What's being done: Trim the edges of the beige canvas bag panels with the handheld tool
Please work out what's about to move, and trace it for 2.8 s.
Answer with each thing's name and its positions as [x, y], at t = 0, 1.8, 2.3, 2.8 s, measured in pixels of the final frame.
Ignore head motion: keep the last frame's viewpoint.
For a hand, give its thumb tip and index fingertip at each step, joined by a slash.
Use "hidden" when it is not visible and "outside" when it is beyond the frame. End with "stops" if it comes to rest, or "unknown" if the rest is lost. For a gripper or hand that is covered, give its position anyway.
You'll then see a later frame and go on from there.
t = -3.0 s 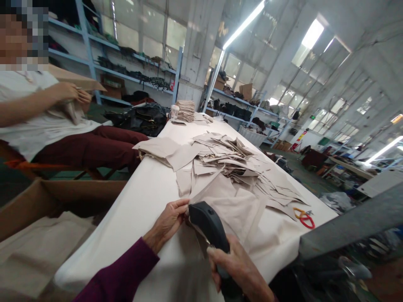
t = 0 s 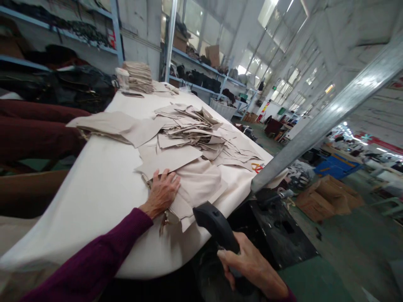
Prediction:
black handheld trimming tool: [219, 230] hidden [147, 199] [133, 192]
beige canvas bag panel with zipper: [189, 185] [166, 182] [162, 174] [160, 172]
left hand: [179, 184]/[180, 179] [111, 167]/[100, 159] [104, 176]/[106, 182] [100, 176]/[104, 182]

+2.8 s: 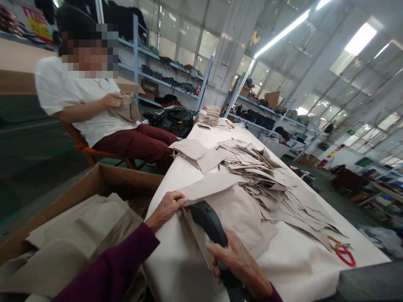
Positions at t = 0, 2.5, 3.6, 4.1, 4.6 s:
black handheld trimming tool: [213, 232] [237, 250] [249, 251] [291, 291] hidden
beige canvas bag panel with zipper: [230, 214] [248, 222] [253, 225] [242, 228] [233, 231]
left hand: [187, 199]/[186, 205] [219, 226]/[214, 236] [223, 230]/[224, 234] unknown
right hand: [207, 240]/[210, 246] [240, 284]/[238, 267] [247, 275]/[247, 274] outside unknown

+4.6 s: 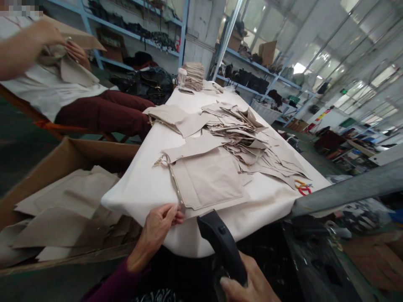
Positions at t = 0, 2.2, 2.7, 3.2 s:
black handheld trimming tool: hidden [275, 187] [246, 197] [223, 205]
beige canvas bag panel with zipper: [207, 178] hidden [206, 187] [204, 180]

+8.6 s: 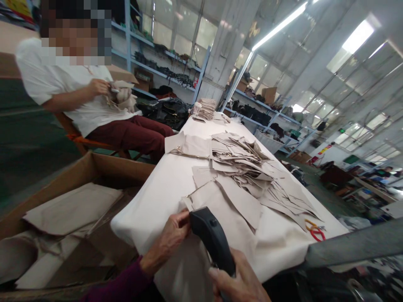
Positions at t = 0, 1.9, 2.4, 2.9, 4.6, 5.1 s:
black handheld trimming tool: [214, 240] hidden [245, 244] [246, 233] hidden hidden
beige canvas bag panel with zipper: [224, 220] [212, 229] [220, 236] [233, 251] hidden [237, 168]
left hand: [199, 222]/[202, 225] [219, 193]/[218, 196] [219, 187]/[211, 191] [222, 206]/[213, 213] unknown

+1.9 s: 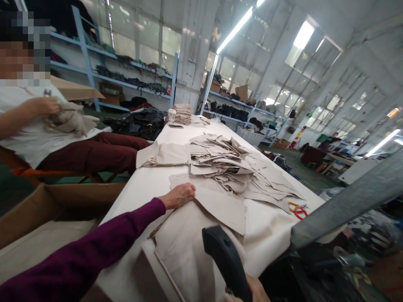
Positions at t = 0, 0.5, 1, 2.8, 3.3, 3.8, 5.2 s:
black handheld trimming tool: hidden [221, 248] [213, 237] hidden hidden hidden [233, 235]
beige canvas bag panel with zipper: [192, 239] [196, 245] [205, 260] hidden [206, 169] [201, 191] [198, 193]
left hand: [196, 198]/[195, 201] [190, 192]/[182, 199] [189, 213]/[181, 223] unknown

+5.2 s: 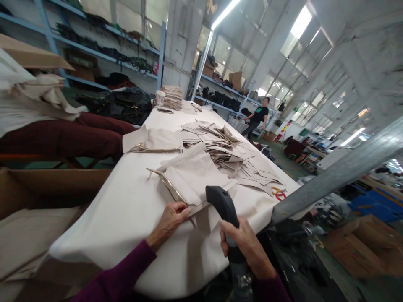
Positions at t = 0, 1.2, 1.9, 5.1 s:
black handheld trimming tool: [225, 213] [215, 205] [188, 180] hidden
beige canvas bag panel with zipper: [192, 178] [199, 180] [204, 175] [200, 178]
left hand: [193, 209]/[192, 217] [165, 172]/[166, 172] [167, 178]/[173, 177] [211, 189]/[209, 193]
right hand: [219, 220]/[222, 237] [213, 221]/[216, 227] [181, 184]/[184, 194] unknown

